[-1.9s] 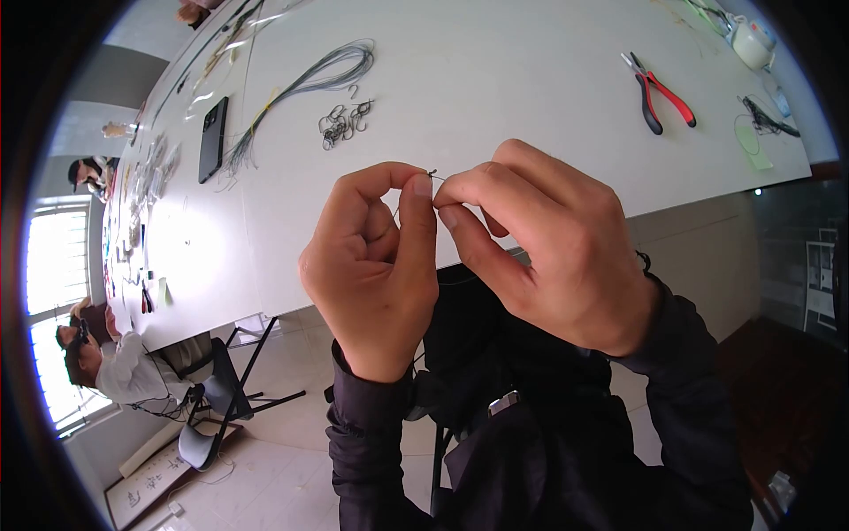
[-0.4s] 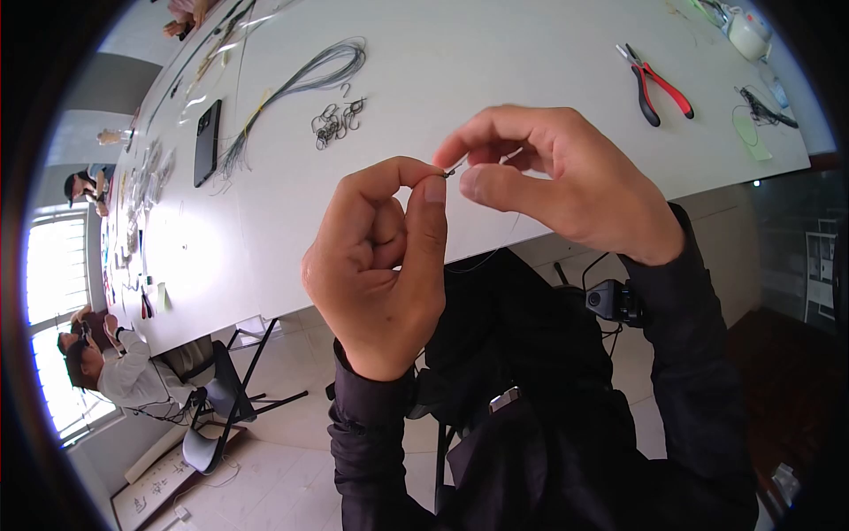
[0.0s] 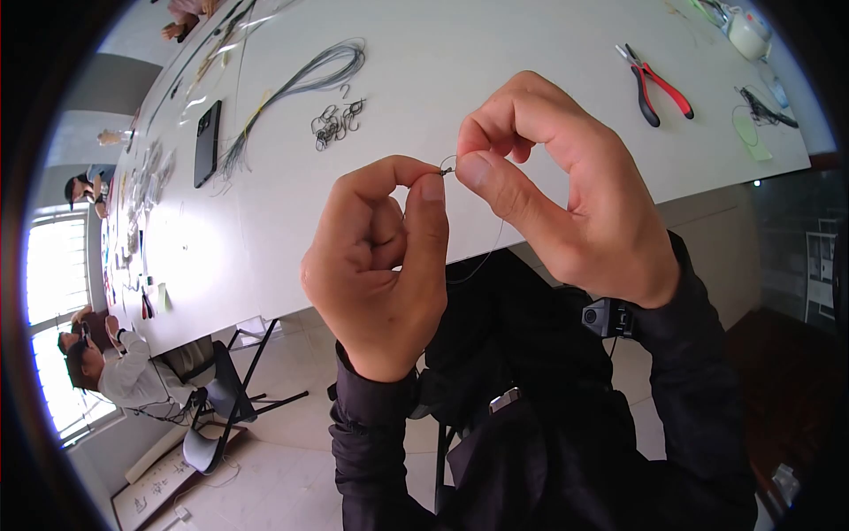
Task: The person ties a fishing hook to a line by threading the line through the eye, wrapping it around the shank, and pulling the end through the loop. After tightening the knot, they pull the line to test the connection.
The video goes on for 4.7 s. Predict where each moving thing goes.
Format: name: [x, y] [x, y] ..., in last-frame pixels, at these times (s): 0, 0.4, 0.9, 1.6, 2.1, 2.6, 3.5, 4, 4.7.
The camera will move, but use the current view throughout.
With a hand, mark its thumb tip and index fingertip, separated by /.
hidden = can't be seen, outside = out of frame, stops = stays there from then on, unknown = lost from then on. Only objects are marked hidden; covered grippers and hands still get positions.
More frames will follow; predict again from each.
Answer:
small dark fishing hook: [442, 173] [448, 173] [444, 172] [426, 167] [430, 171] [425, 168] [416, 159] [406, 149] [479, 189]
thin gray fishing line strand: [500, 234] [492, 239] [488, 236] [457, 273] [471, 244] [470, 244] [444, 231] [436, 191] [521, 213]
left hand: [429, 183]/[415, 176] [434, 178]/[421, 172] [430, 176]/[422, 172] [407, 170]/[403, 163] [411, 173]/[408, 169] [406, 173]/[400, 171] [401, 167]/[392, 163] [395, 164]/[383, 166] [453, 194]/[450, 191]
right hand: [473, 175]/[483, 162] [475, 165]/[483, 161] [477, 162]/[473, 162] [432, 225]/[411, 194] [455, 182]/[450, 174] [450, 178]/[442, 171] [443, 188]/[424, 177] [452, 208]/[450, 191] [466, 153]/[461, 155]

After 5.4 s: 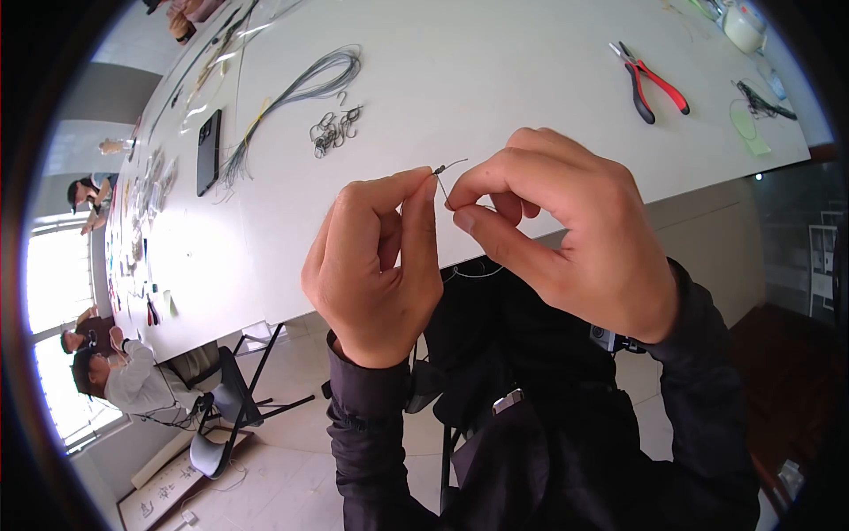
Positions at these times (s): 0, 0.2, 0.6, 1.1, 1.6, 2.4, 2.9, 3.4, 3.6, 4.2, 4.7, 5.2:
small dark fishing hook: [436, 171] [457, 185] [484, 204] [444, 182] [462, 189] [465, 194] [451, 186] [445, 178] [445, 177] [444, 193] [417, 178] [415, 167]
thin gray fishing line strand: [454, 212] [499, 252] [520, 226] [501, 248] [515, 245] [514, 220] [473, 259] [465, 258] [440, 236] [481, 234] [429, 219] [435, 206]
left hand: [419, 189]/[417, 188] [435, 198]/[437, 199] [459, 214]/[459, 216] [421, 196]/[416, 196] [439, 207]/[440, 208] [443, 205]/[443, 194] [429, 195]/[425, 186] [427, 188]/[416, 178] [430, 190]/[417, 176] [422, 197]/[416, 187] [400, 180]/[386, 172] [402, 186]/[391, 186]
right hand: [477, 216]/[474, 203] [490, 183]/[493, 175] [473, 174]/[473, 169] [458, 214]/[456, 204] [488, 187]/[499, 177] [481, 164]/[470, 162] [484, 197]/[496, 196] [470, 198]/[485, 180] [452, 261]/[467, 253] [469, 185]/[439, 166] [452, 226]/[440, 230] [457, 211]/[453, 202]

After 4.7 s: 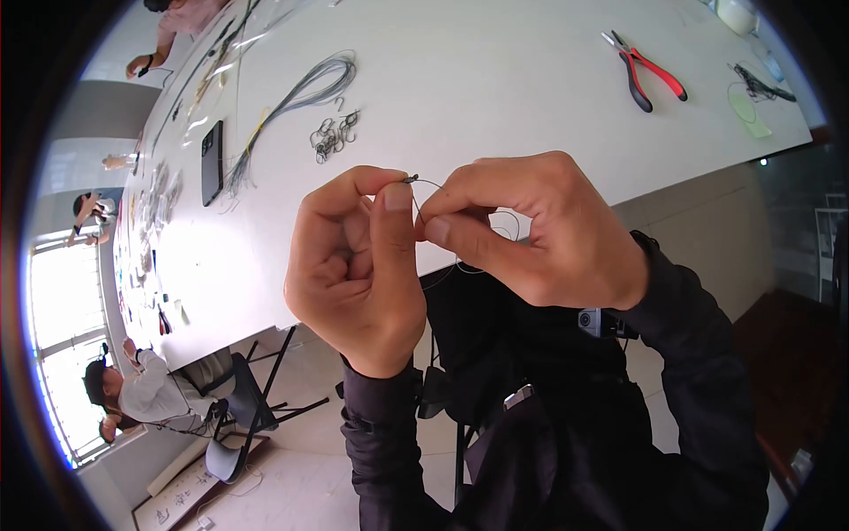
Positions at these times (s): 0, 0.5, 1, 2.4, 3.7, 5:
small dark fishing hook: [410, 179] [408, 169] [460, 194] [492, 209] [482, 208] [391, 142]
thin gray fishing line strand: [423, 219] [429, 206] [472, 226] [513, 201] [513, 199] [427, 192]
left hand: [393, 183]/[379, 175] [397, 188]/[386, 188] [440, 207]/[437, 209] [470, 217]/[462, 222] [460, 216]/[448, 217] [382, 155]/[382, 151]
right hand: [446, 225]/[435, 229] [450, 210]/[446, 201] [463, 180]/[474, 170] [467, 174]/[471, 169] [451, 173]/[452, 172] [439, 216]/[433, 230]

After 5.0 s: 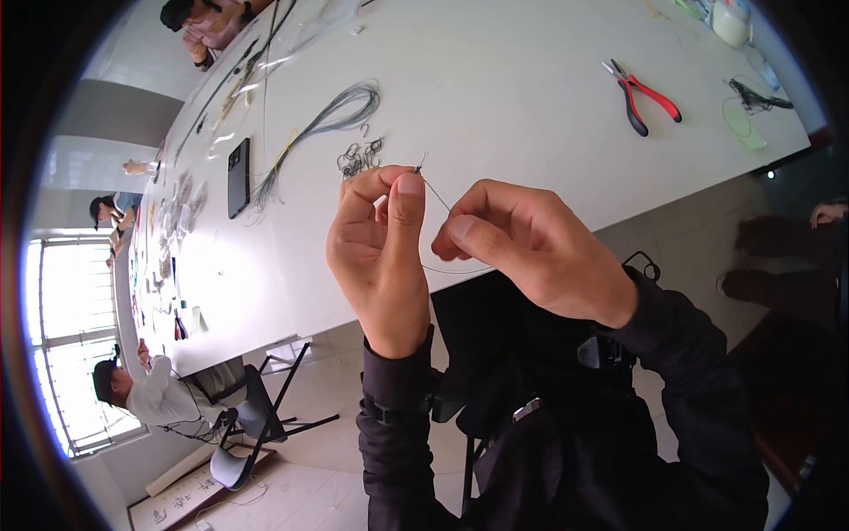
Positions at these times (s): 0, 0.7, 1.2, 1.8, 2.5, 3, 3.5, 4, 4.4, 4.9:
small dark fishing hook: [418, 170] [402, 182] [385, 188] [415, 185] [451, 202] [478, 215] [436, 189] [380, 169] stops
thin gray fishing line strand: [447, 212] [458, 219] [453, 191] [430, 211] [495, 244] [505, 237] [481, 250] [417, 203] [421, 202] [411, 209]
left hand: [410, 181]/[410, 177] [398, 193]/[386, 187] [376, 198]/[365, 194] [404, 199]/[391, 193] [456, 220]/[446, 216] [454, 222]/[454, 221] [420, 199]/[407, 191] [373, 182]/[371, 178] [375, 178]/[384, 173] [365, 184]/[395, 176]
right hand: [457, 232]/[452, 245] [476, 238]/[469, 242] [539, 208]/[531, 145] [463, 228]/[451, 212] [457, 187]/[462, 185] [454, 192]/[451, 192] [451, 205]/[417, 190] [443, 219]/[436, 243] [426, 218]/[425, 226] [433, 234]/[440, 246]

